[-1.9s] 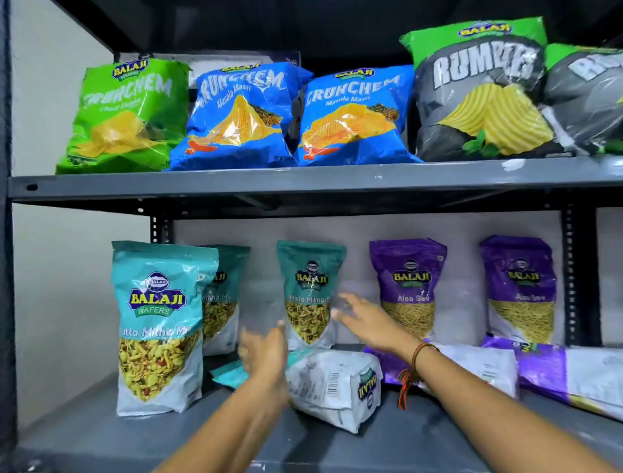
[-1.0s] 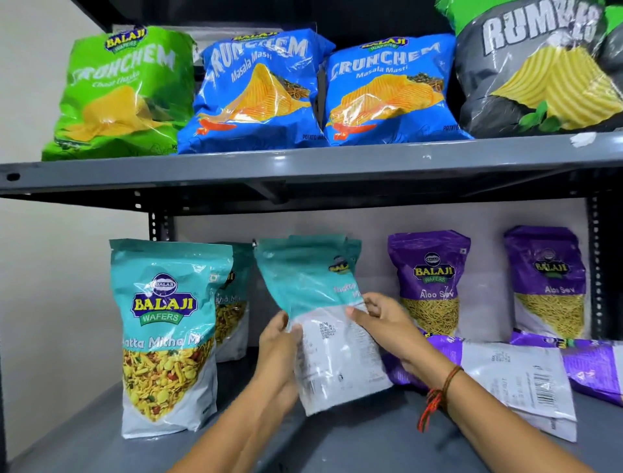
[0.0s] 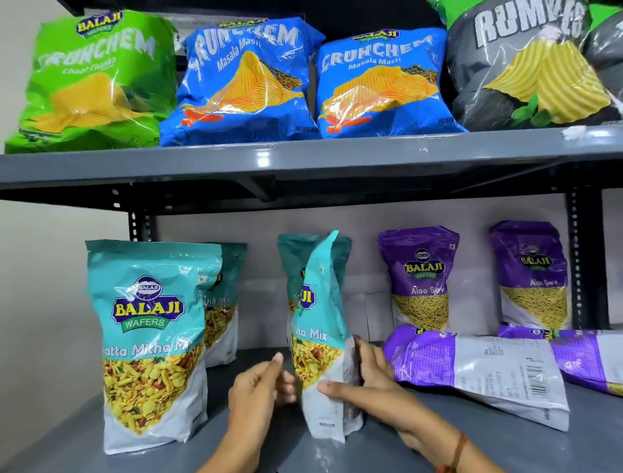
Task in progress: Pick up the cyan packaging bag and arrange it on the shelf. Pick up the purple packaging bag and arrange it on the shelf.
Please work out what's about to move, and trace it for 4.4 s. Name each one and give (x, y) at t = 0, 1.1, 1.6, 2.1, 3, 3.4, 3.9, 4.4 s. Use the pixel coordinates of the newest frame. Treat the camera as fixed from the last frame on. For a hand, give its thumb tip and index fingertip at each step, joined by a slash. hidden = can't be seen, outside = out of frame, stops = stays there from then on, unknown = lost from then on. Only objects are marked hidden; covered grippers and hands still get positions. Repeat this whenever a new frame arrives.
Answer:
cyan Balaji Khatta Mitha Mix bag: (323, 336) (309, 320) (288, 332) stops
purple Balaji Aloo Sev bag: (477, 371) (477, 371) (477, 371) (479, 332) (467, 318) (455, 317) (447, 313) (448, 314)
left hand: (279, 356)/(289, 380) (345, 341)/(272, 296) (460, 385)/(457, 388) (471, 350)/(470, 327) (422, 324)/(454, 352) (461, 338)/(420, 324) (476, 367)/(425, 331) outside/(587, 329)
right hand: (315, 390)/(340, 336) (364, 348)/(368, 317) (472, 316)/(477, 333) (494, 323)/(480, 317) (476, 376)/(483, 333) (497, 369)/(488, 345) (493, 346)/(481, 333) (603, 285)/(602, 283)

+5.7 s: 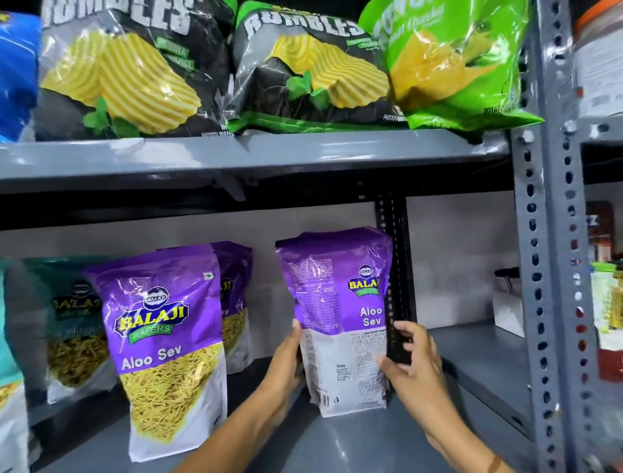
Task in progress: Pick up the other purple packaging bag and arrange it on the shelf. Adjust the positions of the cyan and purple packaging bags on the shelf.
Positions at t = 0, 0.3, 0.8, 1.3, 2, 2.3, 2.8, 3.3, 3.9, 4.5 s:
cyan Balaji Khatta Mitha Mix bag: (10, 380) (10, 380) (10, 380) (10, 380) (10, 380) (10, 380) (10, 380) (10, 380) (10, 380) (50, 367)
purple Balaji Aloo Sev bag: (167, 351) (167, 351) (167, 351) (167, 351) (167, 351) (167, 351) (167, 351) (181, 346) (171, 355) (171, 355)
purple Balaji Aloo Sev bag: (341, 322) (348, 327) (365, 321) (351, 324) (346, 327) (351, 326) (373, 324) stops
left hand: (301, 320)/(326, 330) (301, 340)/(334, 358) (340, 357)/(324, 342) (351, 390)/(329, 363) (351, 415)/(334, 363) (347, 393)/(311, 341) (130, 393)/(94, 344) (149, 452)/(163, 386) (112, 435)/(97, 374) outside
right hand: (378, 361)/(389, 325) (349, 382)/(368, 339) (402, 373)/(387, 348) (375, 359)/(370, 342) (367, 404)/(366, 359) (366, 368)/(394, 300) (175, 405)/(240, 322) (158, 447)/(197, 370) (162, 395)/(242, 322) outside/(40, 385)

